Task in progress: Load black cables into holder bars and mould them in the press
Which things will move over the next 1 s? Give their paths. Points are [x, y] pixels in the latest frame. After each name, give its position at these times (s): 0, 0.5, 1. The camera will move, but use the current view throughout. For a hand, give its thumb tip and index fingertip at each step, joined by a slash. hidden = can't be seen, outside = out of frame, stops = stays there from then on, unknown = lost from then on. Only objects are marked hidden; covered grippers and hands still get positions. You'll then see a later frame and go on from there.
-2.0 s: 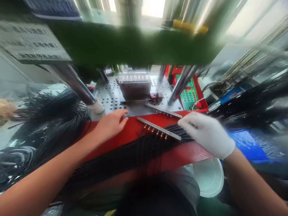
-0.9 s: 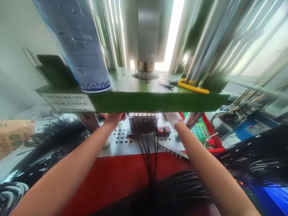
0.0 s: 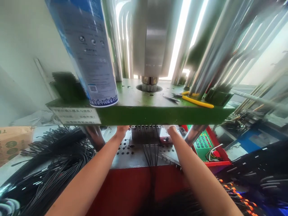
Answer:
left hand: [135, 119]/[134, 118] [152, 133]/[151, 130] [150, 131]/[147, 128]

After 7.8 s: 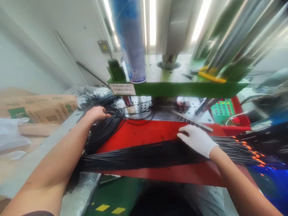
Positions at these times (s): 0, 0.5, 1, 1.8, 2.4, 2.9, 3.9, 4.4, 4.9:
small bunch of black cables: [137, 115] [153, 115] stops
small bunch of black cables: hidden hidden [131, 146] [149, 133] [132, 139] [135, 136] [170, 135] [207, 116] [207, 150]
left hand: [115, 115]/[107, 113] [105, 169]/[111, 153] [112, 145]/[110, 148] [112, 154]/[109, 158] [113, 141]/[113, 143] [112, 156]/[108, 156] unknown
right hand: [182, 133]/[181, 133] [209, 143]/[207, 142] unknown

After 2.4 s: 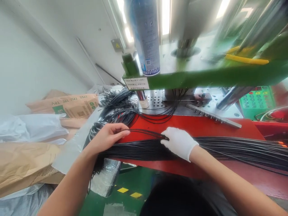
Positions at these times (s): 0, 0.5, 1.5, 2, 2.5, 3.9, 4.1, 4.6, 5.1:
metal holder bar with pins: [214, 116] [214, 116] [214, 116] [214, 116] [214, 116] [214, 116] [207, 108] [209, 117] [237, 110]
small bunch of black cables: [146, 132] [149, 129] [185, 129] [234, 108] [232, 147] [188, 139] [189, 141] [190, 140] [199, 145]
left hand: [129, 132]/[129, 134] [128, 146]/[125, 146] unknown
right hand: [163, 141]/[164, 138] [171, 128]/[170, 128] [227, 138]/[220, 131] [280, 119]/[269, 111] [245, 118]/[242, 119] outside/[279, 130] [222, 119]/[222, 112] [209, 125]/[212, 123] [241, 119]/[227, 110]

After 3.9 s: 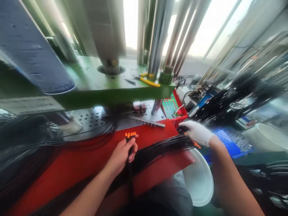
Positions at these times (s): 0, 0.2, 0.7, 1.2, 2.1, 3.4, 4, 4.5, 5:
metal holder bar with pins: [148, 122] [143, 121] [146, 128] [155, 122] [152, 128] [148, 129] [146, 129] [145, 130] [143, 132]
small bunch of black cables: [130, 159] [129, 163] [128, 162] [136, 164] [140, 171] [138, 172] [136, 174] [137, 174] [138, 176]
left hand: [136, 139]/[137, 137] [136, 140]/[138, 139] [139, 141]/[136, 148] [146, 146]/[146, 153] [151, 152]/[146, 162] [148, 152]/[145, 157] [143, 152]/[140, 157] [143, 153]/[140, 159] [142, 153]/[139, 161]
right hand: [189, 132]/[180, 125] [154, 128]/[154, 121] [147, 135]/[150, 132] [157, 129]/[151, 122] [154, 134]/[149, 124] [152, 140]/[146, 128] [152, 140]/[145, 127] [151, 141]/[144, 128] [150, 144]/[143, 132]

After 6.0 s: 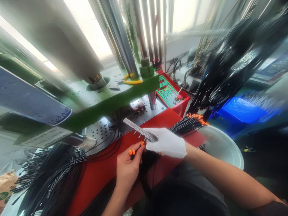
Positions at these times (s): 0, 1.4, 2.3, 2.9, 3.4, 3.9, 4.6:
metal holder bar with pins: [141, 130] [143, 129] [140, 134] [143, 132] [140, 135] [142, 135] [144, 136]
small bunch of black cables: [110, 144] [110, 144] [110, 144] [110, 144] [110, 144] [110, 144] [115, 126]
small bunch of black cables: [143, 168] [140, 167] [142, 169] [142, 168] [144, 168] [145, 168] [142, 157]
left hand: [143, 148]/[143, 144] [136, 143]/[138, 147] [138, 147]/[141, 152] [134, 146]/[140, 148] [136, 149]/[141, 151] [139, 146]/[139, 158] [113, 108]/[117, 112]
right hand: [149, 147]/[142, 141] [149, 145]/[143, 135] [146, 152]/[138, 136] [150, 149]/[143, 136] [148, 153]/[138, 137] [150, 150]/[141, 135] [150, 137]/[152, 139]

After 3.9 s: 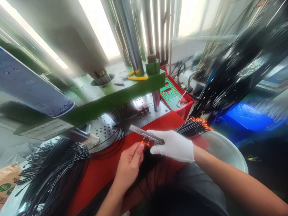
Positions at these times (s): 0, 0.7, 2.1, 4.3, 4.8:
metal holder bar with pins: hidden [113, 102] [151, 123] [141, 125] [155, 127]
metal holder bar with pins: [147, 135] [146, 137] [154, 139] stops
small bunch of black cables: [116, 139] [116, 126] [161, 155] [146, 155] [157, 163]
small bunch of black cables: [148, 168] [146, 157] [156, 163] stops
left hand: [143, 147]/[143, 158] [118, 108]/[122, 111] [159, 169]/[168, 153] [123, 124]/[137, 121] [135, 120]/[150, 121]
right hand: [154, 151]/[145, 136] [153, 139]/[155, 141] [172, 118]/[168, 127] unknown

